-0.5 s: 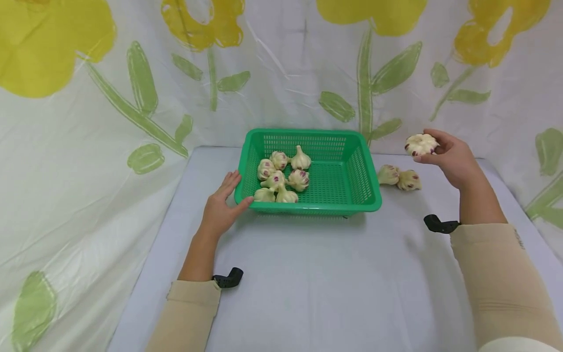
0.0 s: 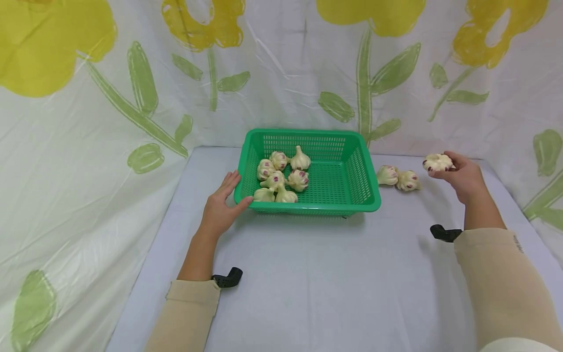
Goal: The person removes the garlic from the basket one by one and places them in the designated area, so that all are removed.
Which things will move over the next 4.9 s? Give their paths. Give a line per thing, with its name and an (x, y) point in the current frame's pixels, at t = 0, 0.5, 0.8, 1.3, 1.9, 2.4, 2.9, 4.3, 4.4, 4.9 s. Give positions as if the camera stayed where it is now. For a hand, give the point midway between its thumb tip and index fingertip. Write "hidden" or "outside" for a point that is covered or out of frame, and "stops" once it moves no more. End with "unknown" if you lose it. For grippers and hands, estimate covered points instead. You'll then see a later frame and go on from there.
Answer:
white garlic bulb with purple streaks: (437, 163) (435, 174) (431, 174) (427, 174) stops
right hand: (432, 159) (432, 172) (427, 173) (426, 173) (425, 172) (426, 172) (421, 148) (296, 159) (295, 164) (292, 178)

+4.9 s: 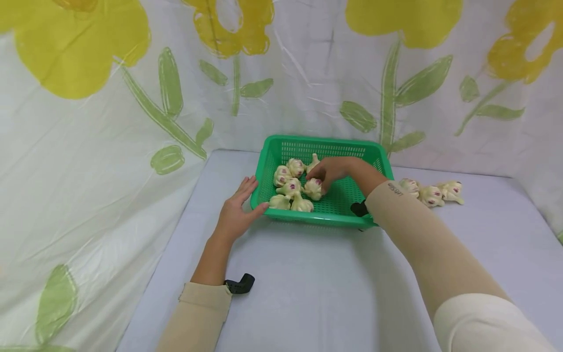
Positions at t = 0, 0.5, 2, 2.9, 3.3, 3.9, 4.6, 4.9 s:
white garlic bulb with purple streaks: (314, 189) (315, 189) (391, 154) (476, 193) (474, 203) (468, 207) (461, 207) (461, 208)
right hand: (309, 185) (309, 188) (385, 152) (470, 188) (466, 201) (460, 205) (456, 204) (455, 204)

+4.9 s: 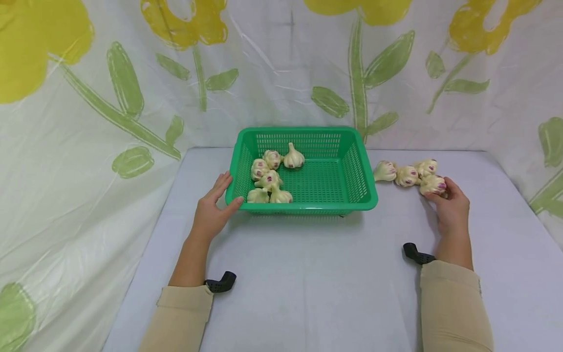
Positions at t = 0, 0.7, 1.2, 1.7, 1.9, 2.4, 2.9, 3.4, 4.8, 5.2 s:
right hand: (431, 183) (431, 184) (435, 180) (424, 166) (404, 158) (327, 152) (275, 179) (270, 194) (275, 195) (275, 195)

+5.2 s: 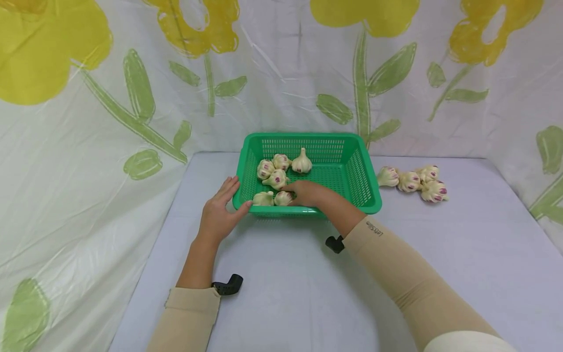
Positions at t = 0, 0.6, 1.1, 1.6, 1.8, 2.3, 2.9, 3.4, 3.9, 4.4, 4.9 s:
white garlic bulb with purple streaks: (284, 198) (284, 197) (286, 188) (319, 173) (343, 168) (399, 165) (396, 182) (391, 189) stops
right hand: (280, 198) (279, 196) (281, 187) (313, 171) (340, 166) (395, 164) (392, 181) (388, 185) stops

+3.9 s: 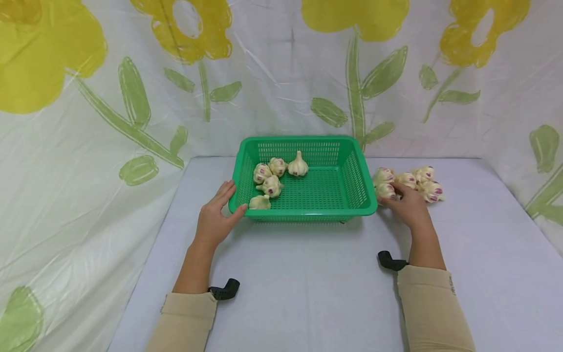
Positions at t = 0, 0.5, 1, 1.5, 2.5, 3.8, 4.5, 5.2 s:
right hand: (381, 189) (382, 189) (382, 189) (383, 188) (349, 168) (248, 196) (252, 199) (256, 201)

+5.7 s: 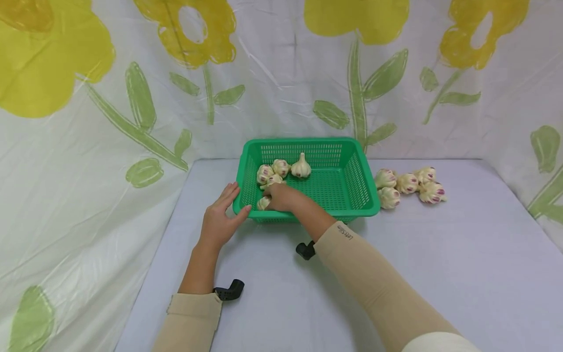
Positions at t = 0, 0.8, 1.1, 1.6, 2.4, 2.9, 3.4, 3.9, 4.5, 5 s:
white garlic bulb with purple streaks: (264, 203) (263, 200) (262, 198) (259, 195) (260, 188) (269, 181) (309, 177) (348, 176) (363, 176) (398, 172)
right hand: (259, 202) (256, 198) (254, 196) (251, 194) (251, 186) (259, 180) (301, 174) (341, 172) (357, 172) (395, 167)

